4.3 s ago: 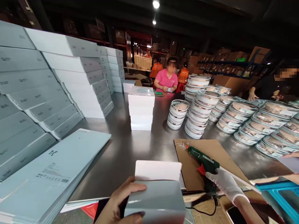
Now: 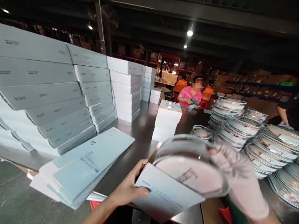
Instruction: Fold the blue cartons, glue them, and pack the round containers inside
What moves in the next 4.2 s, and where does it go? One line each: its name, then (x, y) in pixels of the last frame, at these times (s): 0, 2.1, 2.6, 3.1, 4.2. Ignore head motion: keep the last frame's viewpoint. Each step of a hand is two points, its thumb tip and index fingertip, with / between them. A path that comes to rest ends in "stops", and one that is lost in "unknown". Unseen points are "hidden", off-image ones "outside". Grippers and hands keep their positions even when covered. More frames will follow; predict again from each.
green hot glue gun: hidden (187, 192) (213, 197) (227, 202) (227, 202)
light blue carton: (166, 193) (168, 182) (165, 186) (163, 183) (171, 187)
left hand: (146, 199)/(153, 167) (164, 182)/(164, 167) (159, 179)/(160, 163) (149, 191)/(156, 172) (140, 169)/(143, 155)

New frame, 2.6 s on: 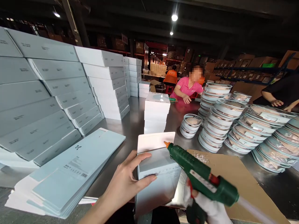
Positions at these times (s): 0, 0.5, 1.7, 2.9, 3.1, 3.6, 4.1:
green hot glue gun: (203, 179) (217, 180) stops
light blue carton: (156, 177) (155, 175) (163, 177) (159, 92) stops
light blue carton: (79, 165) (79, 165) (79, 165) (80, 161) (80, 160) (116, 203) (146, 202)
left hand: (150, 171)/(151, 156) (142, 184)/(148, 165) (129, 164)/(132, 150) (84, 136)/(77, 138) (81, 135)/(68, 138) (110, 194)/(102, 189) (132, 209)/(142, 175)
right hand: (196, 183)/(187, 182) (228, 181)/(226, 182) (174, 181)/(177, 162) unknown

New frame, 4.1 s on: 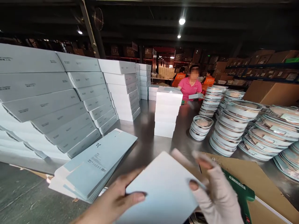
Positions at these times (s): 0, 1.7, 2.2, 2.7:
green hot glue gun: (237, 188) (260, 194) (244, 205) (229, 216)
light blue carton: (161, 193) (174, 204) (169, 198) (170, 206)
left hand: (149, 199)/(156, 170) (162, 211)/(164, 191) (164, 211)/(168, 190) (158, 207)/(159, 187)
right hand: (192, 187)/(196, 166) outside/(237, 190) unknown

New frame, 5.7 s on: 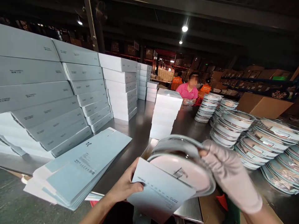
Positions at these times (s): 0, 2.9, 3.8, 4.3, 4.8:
light blue carton: (159, 193) (161, 183) (158, 181) (199, 117) (169, 87)
left hand: (141, 188)/(152, 163) (147, 193)/(154, 172) (144, 185)/(148, 176) (128, 159)/(128, 150) (105, 154)/(107, 151)
right hand: (200, 149)/(198, 150) (234, 192)/(232, 197) (182, 198)/(182, 175) (190, 143)/(199, 130) (172, 83)/(173, 81)

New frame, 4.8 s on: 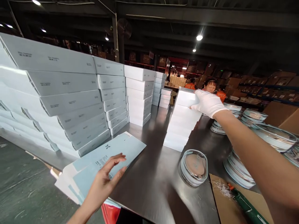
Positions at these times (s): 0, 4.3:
light blue carton: (110, 162) outside
left hand: (124, 163)/(125, 159) outside
right hand: (192, 94)/(193, 92) outside

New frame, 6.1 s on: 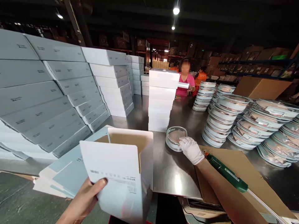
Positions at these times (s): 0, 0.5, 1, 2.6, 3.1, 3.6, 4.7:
green hot glue gun: (228, 174) (228, 174) (228, 174) (187, 173) (206, 173) (224, 173) (224, 173)
light blue carton: hidden (161, 181) (162, 173) (165, 171) (167, 172) (165, 168) (160, 168)
round clear container: (176, 138) (170, 147) (161, 162) hidden hidden hidden hidden

